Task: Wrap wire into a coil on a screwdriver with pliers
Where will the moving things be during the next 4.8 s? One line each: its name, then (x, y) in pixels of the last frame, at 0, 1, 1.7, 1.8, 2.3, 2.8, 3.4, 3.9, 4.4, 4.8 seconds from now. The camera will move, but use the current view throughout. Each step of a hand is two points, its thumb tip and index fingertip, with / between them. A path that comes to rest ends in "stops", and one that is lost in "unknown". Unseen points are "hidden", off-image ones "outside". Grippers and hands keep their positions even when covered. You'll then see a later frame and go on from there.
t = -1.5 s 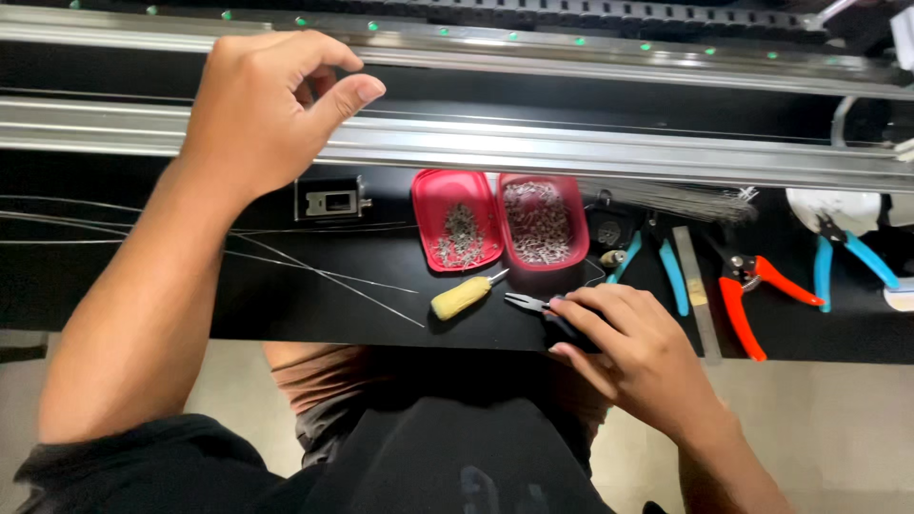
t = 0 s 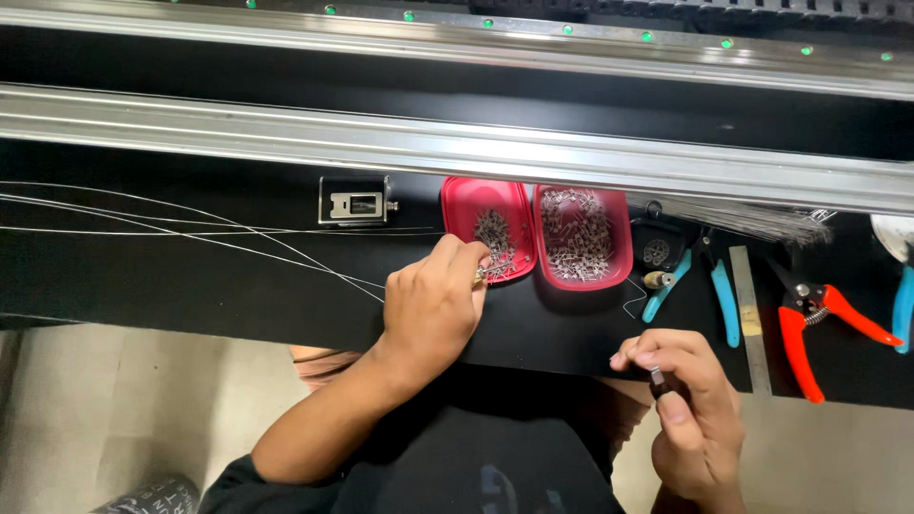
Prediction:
yellow-handled screwdriver: (478, 276) (472, 336) (481, 347) (481, 345) (466, 335) (465, 336) (463, 337) (472, 341) stops
black-handled flat-nose pliers: (661, 387) (572, 313) (590, 335) (589, 334) (523, 331) (525, 332) (509, 336) (519, 339) (525, 340) (530, 336)
small wire coil piece: hidden (517, 308) (533, 329) (531, 327) (507, 315) (513, 309) (493, 318) (504, 324) (511, 327) (513, 325)
left hand: (475, 276)/(482, 261) (505, 312)/(505, 312) (511, 346)/(526, 326) (511, 344)/(524, 321) (489, 328)/(503, 310) (483, 345)/(498, 305) (475, 326)/(487, 310) (487, 332)/(500, 319) (499, 335)/(508, 317) (500, 336)/(508, 321)
right hand: (672, 395)/(644, 363) (523, 310)/(525, 297) (546, 323)/(539, 321) (542, 325)/(537, 318) (531, 344)/(513, 319) (530, 348)/(506, 324) (515, 353)/(499, 325) (525, 355)/(508, 330) (534, 353)/(512, 351) (538, 351)/(513, 341)

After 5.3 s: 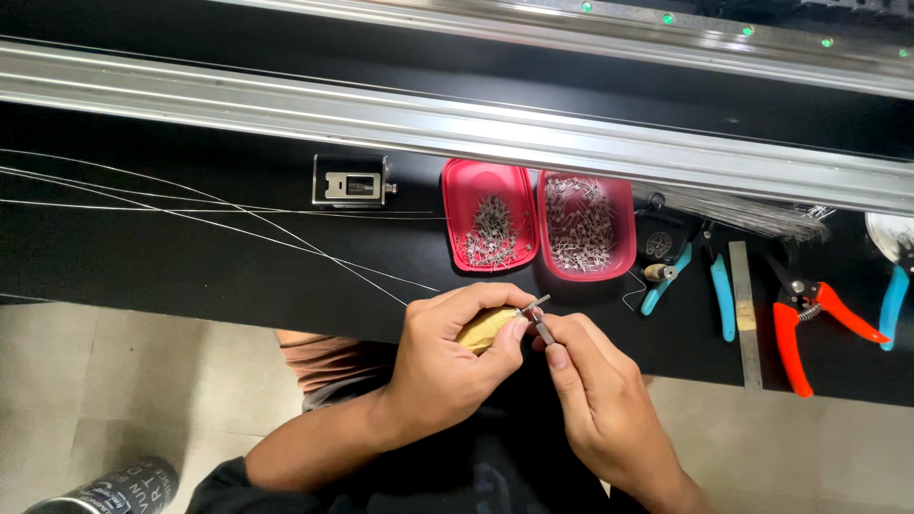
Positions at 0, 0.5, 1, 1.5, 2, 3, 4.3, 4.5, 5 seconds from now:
yellow-handled screwdriver: (491, 327) (489, 340) (497, 360) (501, 356) (498, 345) (503, 345) (468, 218) (455, 218) (458, 253)
black-handled flat-nose pliers: (546, 334) (609, 360) (595, 360) (553, 354) (550, 353) (680, 323) (694, 353) (693, 355) (605, 326)
small wire coil piece: (530, 311) (533, 332) (547, 356) (546, 341) (541, 334) (536, 323) hidden hidden hidden
left hand: (517, 320)/(529, 303) (516, 337)/(533, 320) (528, 362)/(543, 350) (525, 354)/(535, 337) (528, 341)/(538, 326) (519, 339)/(532, 321) (480, 221)/(455, 232) (479, 218)/(459, 221) (501, 255)/(490, 268)
right hand: (554, 347)/(527, 328) (564, 374)/(568, 348) (589, 386)/(575, 342) (565, 371)/(542, 365) (559, 368)/(539, 348) (641, 311)/(658, 297) (648, 328)/(660, 319) (644, 331)/(656, 321) (557, 321)/(556, 313)

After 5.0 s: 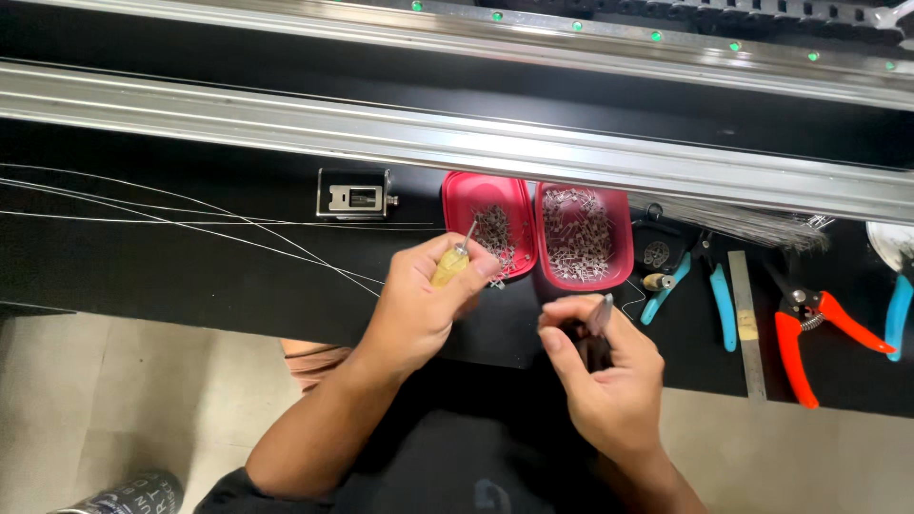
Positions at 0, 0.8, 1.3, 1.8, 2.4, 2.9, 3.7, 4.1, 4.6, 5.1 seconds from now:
yellow-handled screwdriver: (453, 263) (469, 340) (486, 364) (481, 343) (476, 341) (468, 334) (484, 337) (485, 338) (522, 286) (505, 315)
black-handled flat-nose pliers: (596, 333) (621, 333) (601, 352) (579, 339) (536, 335) (535, 336) (528, 336) (536, 335) (606, 330) (601, 354)
small wire coil piece: hidden (562, 323) (545, 347) (534, 319) (524, 321) (513, 315) (520, 321) (525, 321) hidden hidden
small wire coil piece: hidden (492, 295) (492, 295) (492, 295) (492, 295) (492, 295) (492, 295) (492, 295) (513, 311) (534, 327)
left hand: (495, 264)/(484, 277) (496, 334)/(518, 309) (518, 362)/(537, 344) (505, 339)/(522, 317) (496, 332)/(513, 312) (490, 326)/(499, 309) (504, 333)/(512, 315) (508, 334)/(516, 314) (523, 295)/(556, 245) (524, 317)/(528, 311)
right hand: (548, 328)/(548, 320) (570, 325)/(575, 326) (560, 343)/(555, 344) (561, 357)/(563, 300) (544, 354)/(527, 328) (541, 350)/(520, 323) (537, 349)/(520, 347) (543, 346)/(523, 347) (617, 340)/(583, 339) (581, 353)/(573, 345)

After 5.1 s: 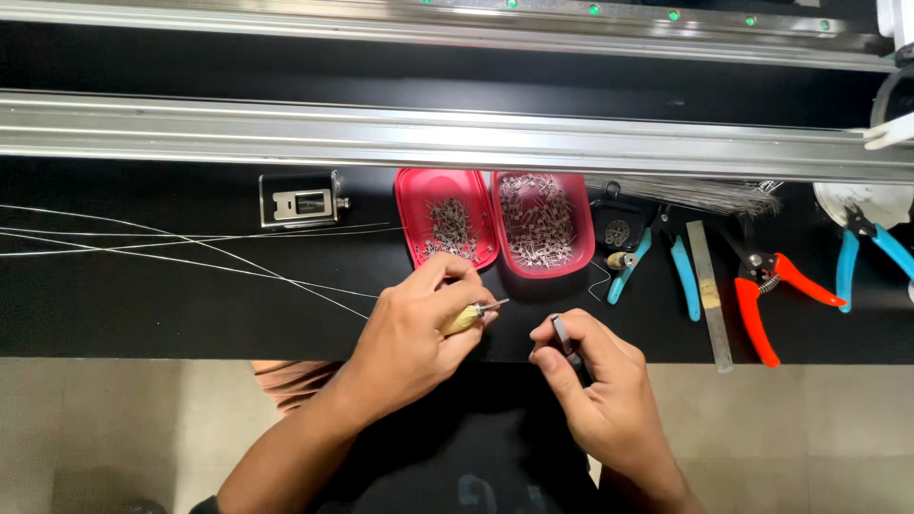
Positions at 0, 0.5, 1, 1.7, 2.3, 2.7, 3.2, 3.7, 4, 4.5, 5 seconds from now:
yellow-handled screwdriver: (466, 317) (469, 337) (461, 372) (463, 364) (439, 353) (430, 351) (438, 360) (453, 358) (449, 356) (448, 349) (412, 231)
black-handled flat-nose pliers: (567, 347) (578, 362) (583, 358) (577, 335) (504, 340) (511, 343) (487, 345) (500, 343) (503, 342) (543, 339) (546, 351)
small wire coil piece: (492, 330) (517, 346) (521, 350) (519, 342) (487, 325) (475, 325) (475, 334) (489, 335) (488, 331) (484, 330) hidden
left hand: (486, 316)/(489, 310) (518, 365)/(506, 341) (495, 367)/(516, 345) (495, 362)/(513, 342) (467, 344)/(478, 325) (452, 341)/(461, 321) (456, 348)/(468, 336) (475, 350)/(481, 332) (473, 350)/(481, 329) (475, 345)/(482, 325) (417, 244)/(417, 218)
right hand: (546, 349)/(538, 341) (530, 370)/(520, 359) (530, 352)/(534, 345) (522, 348)/(529, 325) (510, 353)/(493, 335) (514, 356)/(494, 336) (495, 358)/(482, 349) (506, 353)/(501, 372) (509, 354)/(493, 364) (549, 350)/(527, 360) (544, 365)/(527, 372)

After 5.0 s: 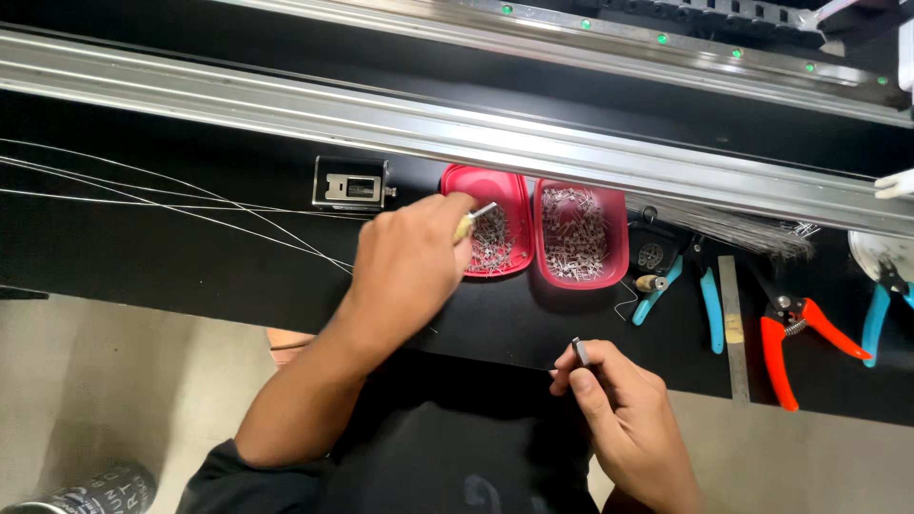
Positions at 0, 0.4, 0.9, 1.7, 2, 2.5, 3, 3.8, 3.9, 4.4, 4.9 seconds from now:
yellow-handled screwdriver: (466, 226) (458, 220) (459, 224) (499, 335) (522, 360) (516, 354) (505, 346) (488, 333) (488, 336) (490, 338) (494, 341)
black-handled flat-nose pliers: (583, 357) (576, 369) (574, 367) (619, 346) (629, 335) (614, 340) (561, 345) (547, 340) (540, 337) stops
small wire coil piece: hidden hidden hidden (566, 337) (589, 344) (574, 341) (554, 329) (529, 320) (529, 318) (526, 324) (530, 326)
left hand: (468, 239)/(473, 214) (455, 228)/(439, 230) (467, 231)/(452, 235) (544, 342)/(558, 312) (554, 359)/(585, 340) (550, 357)/(574, 334) (534, 342)/(551, 319) (511, 329)/(524, 314) (512, 330)/(523, 314) (514, 337)/(525, 320) (519, 339)/(527, 321)
right hand: (580, 369)/(560, 375) (554, 378)/(552, 375) (546, 379)/(550, 374) (574, 335)/(570, 334) (597, 343)/(594, 339) (581, 341)/(580, 332) (568, 359)/(548, 338) (549, 353)/(527, 331) (545, 353)/(525, 330) (542, 351)/(522, 344) (549, 353)/(527, 348)

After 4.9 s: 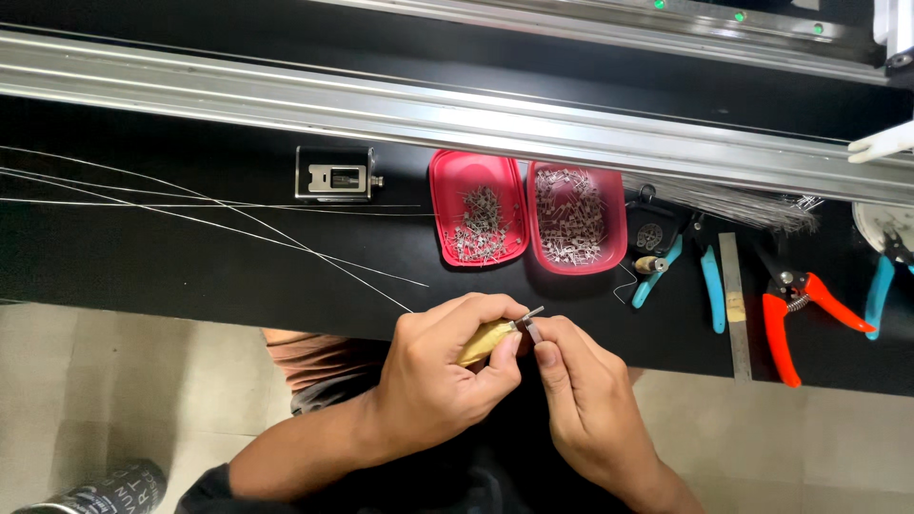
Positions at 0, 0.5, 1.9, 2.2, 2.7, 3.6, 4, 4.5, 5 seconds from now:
yellow-handled screwdriver: (487, 340) (498, 289) (498, 351) (504, 373) (507, 363) (492, 342) (488, 344) (484, 347) (488, 352)
black-handled flat-nose pliers: (534, 334) (569, 335) (601, 353) (648, 342) (620, 336) (557, 332) (544, 330) (533, 340) (533, 340)
small wire coil piece: (524, 321) (542, 277) hidden hidden hidden hidden hidden hidden hidden
small wire coil piece: hidden hidden (547, 336) (589, 341) (573, 344) (545, 319) (541, 315) (524, 325) (526, 330)
left hand: (513, 336)/(520, 317) (518, 288)/(537, 262) (538, 342)/(532, 341) (550, 374)/(563, 334) (544, 362)/(568, 346) (525, 334)/(540, 318) (512, 332)/(533, 310) (510, 335)/(519, 320) (513, 344)/(524, 326)
right hand: (544, 348)/(522, 342) (576, 349)/(546, 346) (555, 340)/(556, 339) (595, 340)/(589, 334) (583, 343)/(572, 337) (564, 349)/(542, 317) (555, 344)/(532, 331) (542, 356)/(522, 330) (542, 354)/(524, 346)

